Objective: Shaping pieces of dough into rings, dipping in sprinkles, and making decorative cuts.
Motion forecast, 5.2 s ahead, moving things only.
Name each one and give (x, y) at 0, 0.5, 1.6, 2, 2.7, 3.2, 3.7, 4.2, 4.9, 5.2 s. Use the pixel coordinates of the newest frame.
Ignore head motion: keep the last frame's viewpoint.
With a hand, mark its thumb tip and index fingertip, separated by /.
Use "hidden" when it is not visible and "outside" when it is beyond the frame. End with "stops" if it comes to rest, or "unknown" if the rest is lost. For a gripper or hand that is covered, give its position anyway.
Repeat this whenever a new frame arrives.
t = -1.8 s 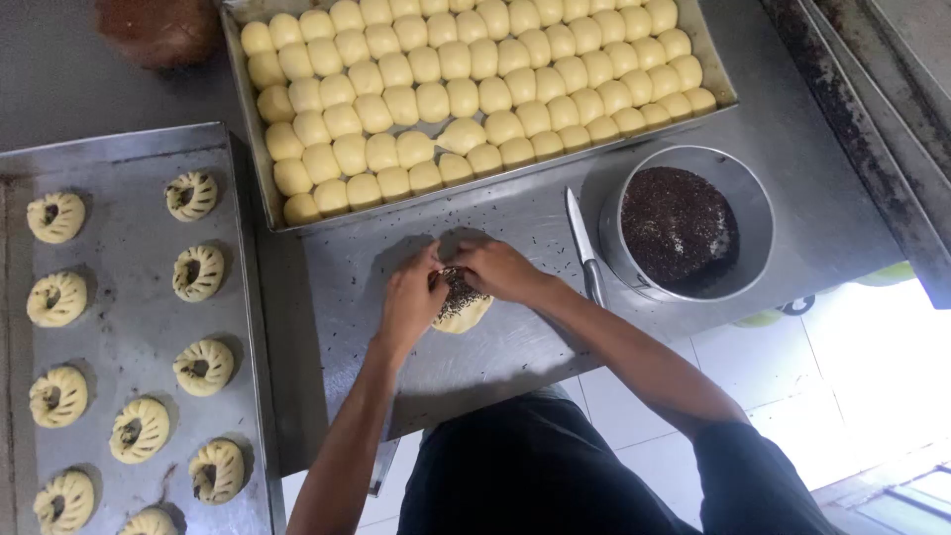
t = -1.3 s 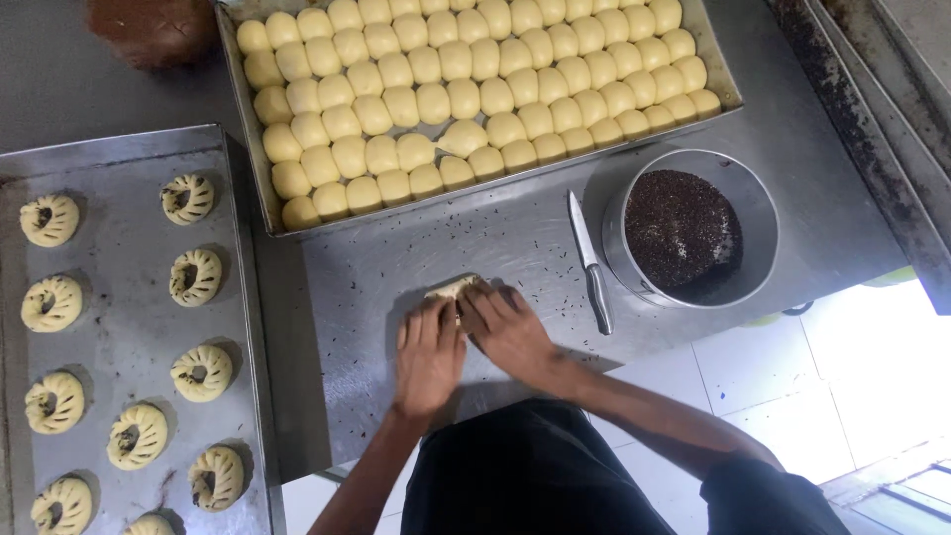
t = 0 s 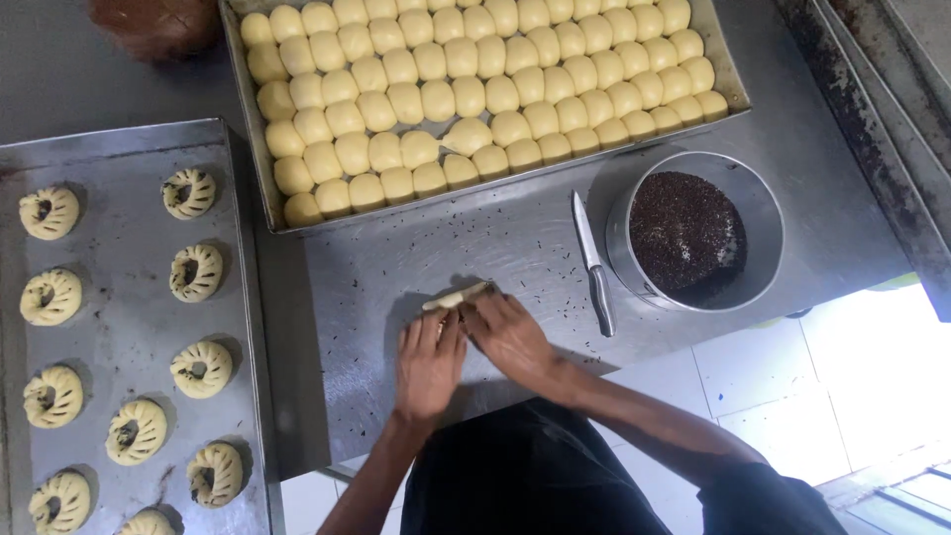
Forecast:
sprinkle-filled dough piece: (456, 299) (462, 311) (466, 310) (464, 308) (468, 314) (467, 318) (470, 323) (472, 328) (470, 347) (463, 316)
left hand: (464, 337)/(454, 311) (469, 366)/(453, 328) (480, 367)/(462, 325) (479, 369)/(460, 324) (475, 367)/(464, 332) (479, 370)/(464, 335) (481, 381)/(465, 338) (481, 379)/(464, 342) (449, 369)/(451, 345) (425, 341)/(429, 318)
right hand: (480, 330)/(473, 315) (487, 356)/(475, 324) (483, 368)/(479, 323) (483, 368)/(476, 319) (488, 362)/(479, 330) (487, 374)/(478, 336) (486, 373)/(479, 337) (489, 373)/(477, 338) (509, 341)/(484, 324) (514, 312)/(495, 301)

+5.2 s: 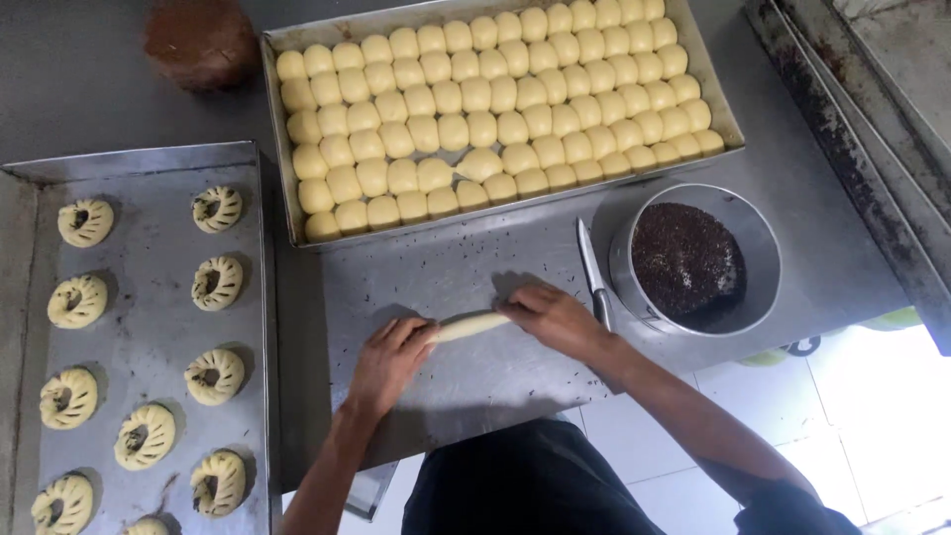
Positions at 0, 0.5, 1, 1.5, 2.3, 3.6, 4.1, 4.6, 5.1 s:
sprinkle-filled dough piece: (470, 325) (466, 320) (481, 343) (447, 301) (459, 314) (458, 307) (470, 336) (466, 317) (467, 312)
left hand: (432, 349)/(437, 326) (409, 337)/(370, 300) (384, 361)/(349, 330) (415, 331)/(380, 290) (419, 354)/(398, 311) (457, 337)/(439, 286) (416, 366)/(413, 344) (403, 343)/(402, 330) (397, 335)/(394, 325)
right hand: (519, 323)/(500, 312) (416, 332)/(421, 277) (433, 391)/(421, 335) (451, 258)/(432, 234) (502, 336)/(497, 287) (462, 325)/(456, 275) (534, 331)/(525, 305) (526, 303)/(523, 291) (542, 302)/(538, 293)

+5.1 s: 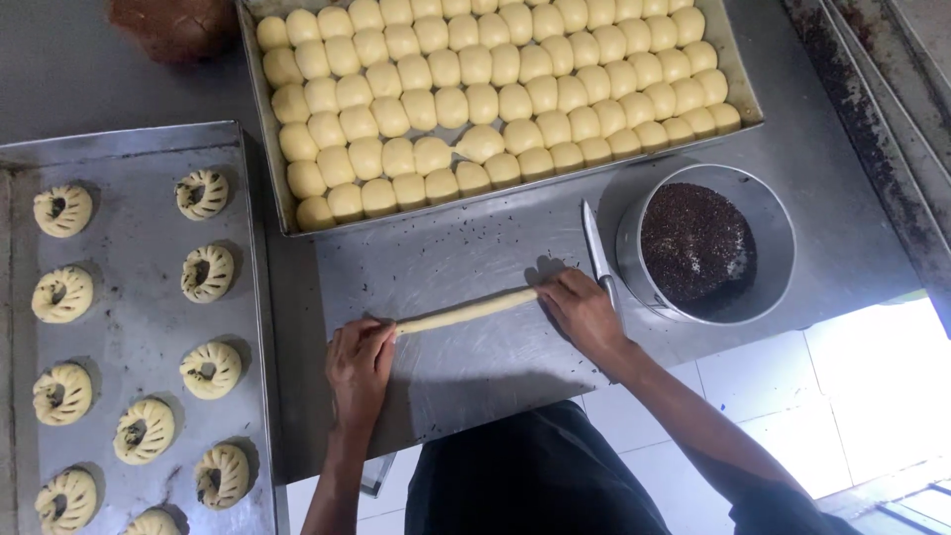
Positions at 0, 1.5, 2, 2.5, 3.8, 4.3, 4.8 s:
steel kitchen knife: (602, 272) (602, 272) (592, 267) (588, 285) (462, 338) (459, 341) (464, 335)
right hand: (544, 300)/(541, 290) (545, 309)/(547, 277) (585, 311)/(582, 284) (615, 334)/(612, 282) (510, 367)/(470, 340) (520, 368)/(466, 339) (518, 360)/(468, 333)

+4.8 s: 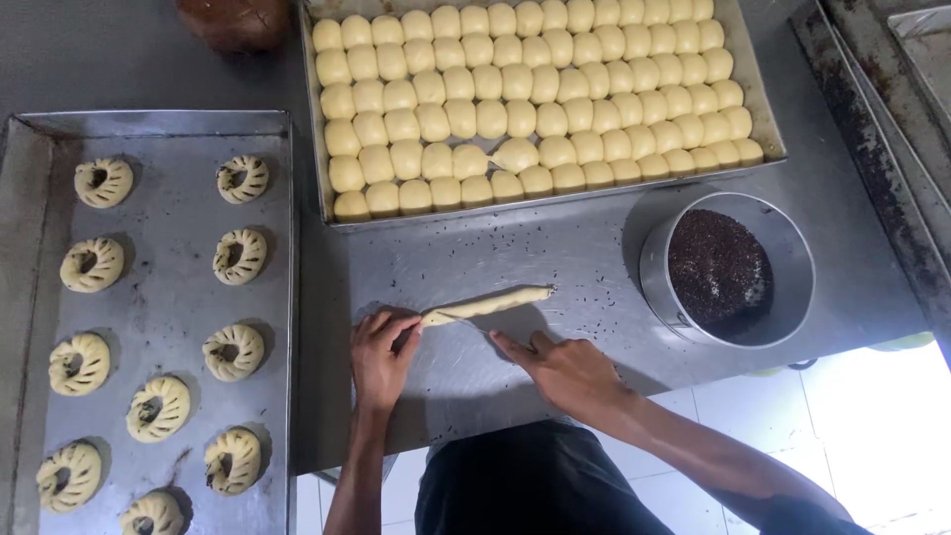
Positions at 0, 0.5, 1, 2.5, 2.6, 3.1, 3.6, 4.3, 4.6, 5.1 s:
steel kitchen knife: (486, 336) (495, 332) (500, 334) (513, 329) (521, 327) (525, 335) (534, 329) (540, 327) (544, 327) (549, 325)
right hand: (540, 364)/(493, 333) (561, 361)/(505, 333) (547, 358)/(506, 335) (569, 355)/(520, 330) (567, 354)/(526, 331) (573, 365)/(534, 332) (580, 356)/(540, 328) (582, 362)/(550, 330) (583, 358)/(548, 326) (585, 362)/(561, 326)

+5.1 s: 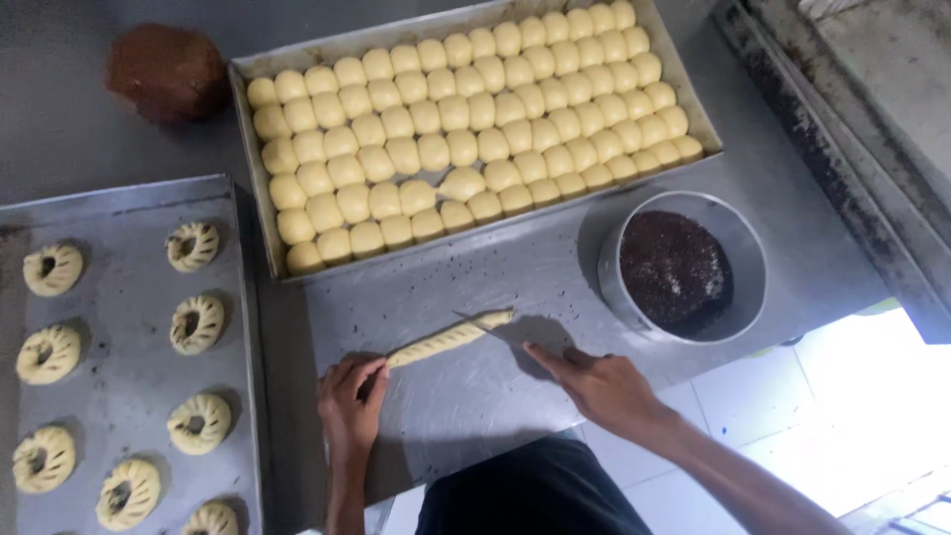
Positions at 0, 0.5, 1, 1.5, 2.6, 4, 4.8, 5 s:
sprinkle-filled dough piece: (449, 339) (448, 340) (446, 337) (448, 338) (448, 339) (446, 338) (433, 350) (426, 351)
steel kitchen knife: (517, 343) (520, 350) (529, 342) (539, 343) (550, 335) (569, 290) stops
left hand: (385, 370)/(379, 361) (385, 372)/(381, 364) (383, 367)/(380, 359) (385, 369)/(380, 359) (385, 369)/(381, 361) (383, 370)/(378, 360) (320, 405)/(315, 402) (328, 408)/(319, 393)
right hand: (556, 376)/(527, 343) (565, 375)/(521, 349) (571, 370)/(534, 344) (574, 374)/(543, 343) (582, 368)/(560, 329) (531, 339)/(526, 308) (540, 312)/(540, 308) (527, 320)/(520, 306)

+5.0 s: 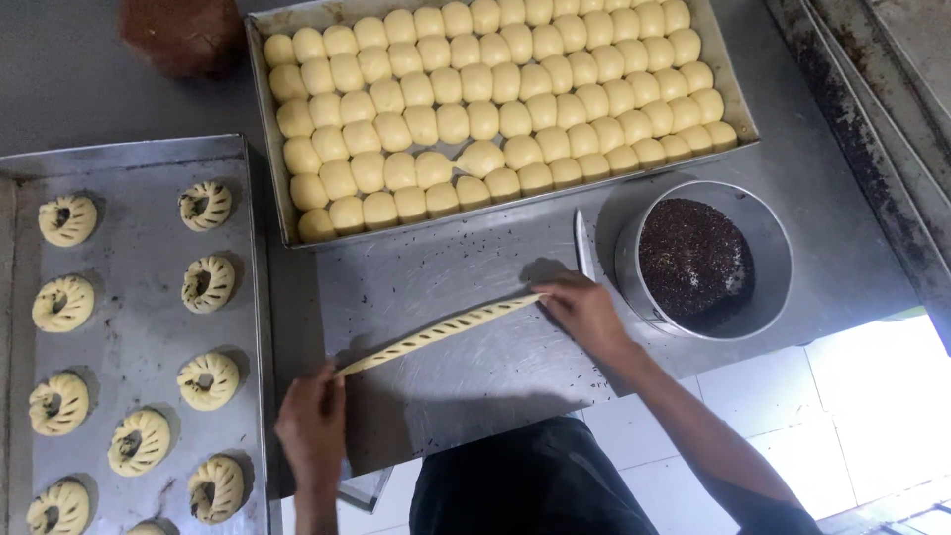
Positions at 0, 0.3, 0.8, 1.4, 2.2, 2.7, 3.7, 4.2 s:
sprinkle-filled dough piece: (438, 331) (440, 334) (442, 332) (446, 328) (455, 349) (456, 339) stops
left hand: (338, 381)/(330, 366) (396, 403)/(344, 376) (395, 413)/(347, 380) (349, 390)/(343, 398) (346, 384)/(366, 379) (388, 308)/(395, 315) (431, 289)/(436, 300) (435, 301)/(440, 312)
right hand: (542, 307)/(536, 292) (516, 345)/(532, 297) (534, 340)/(539, 296) (556, 315)/(570, 322) (548, 291)/(540, 295) (499, 270)/(495, 275) (452, 295)/(452, 290) (449, 294)/(435, 276)

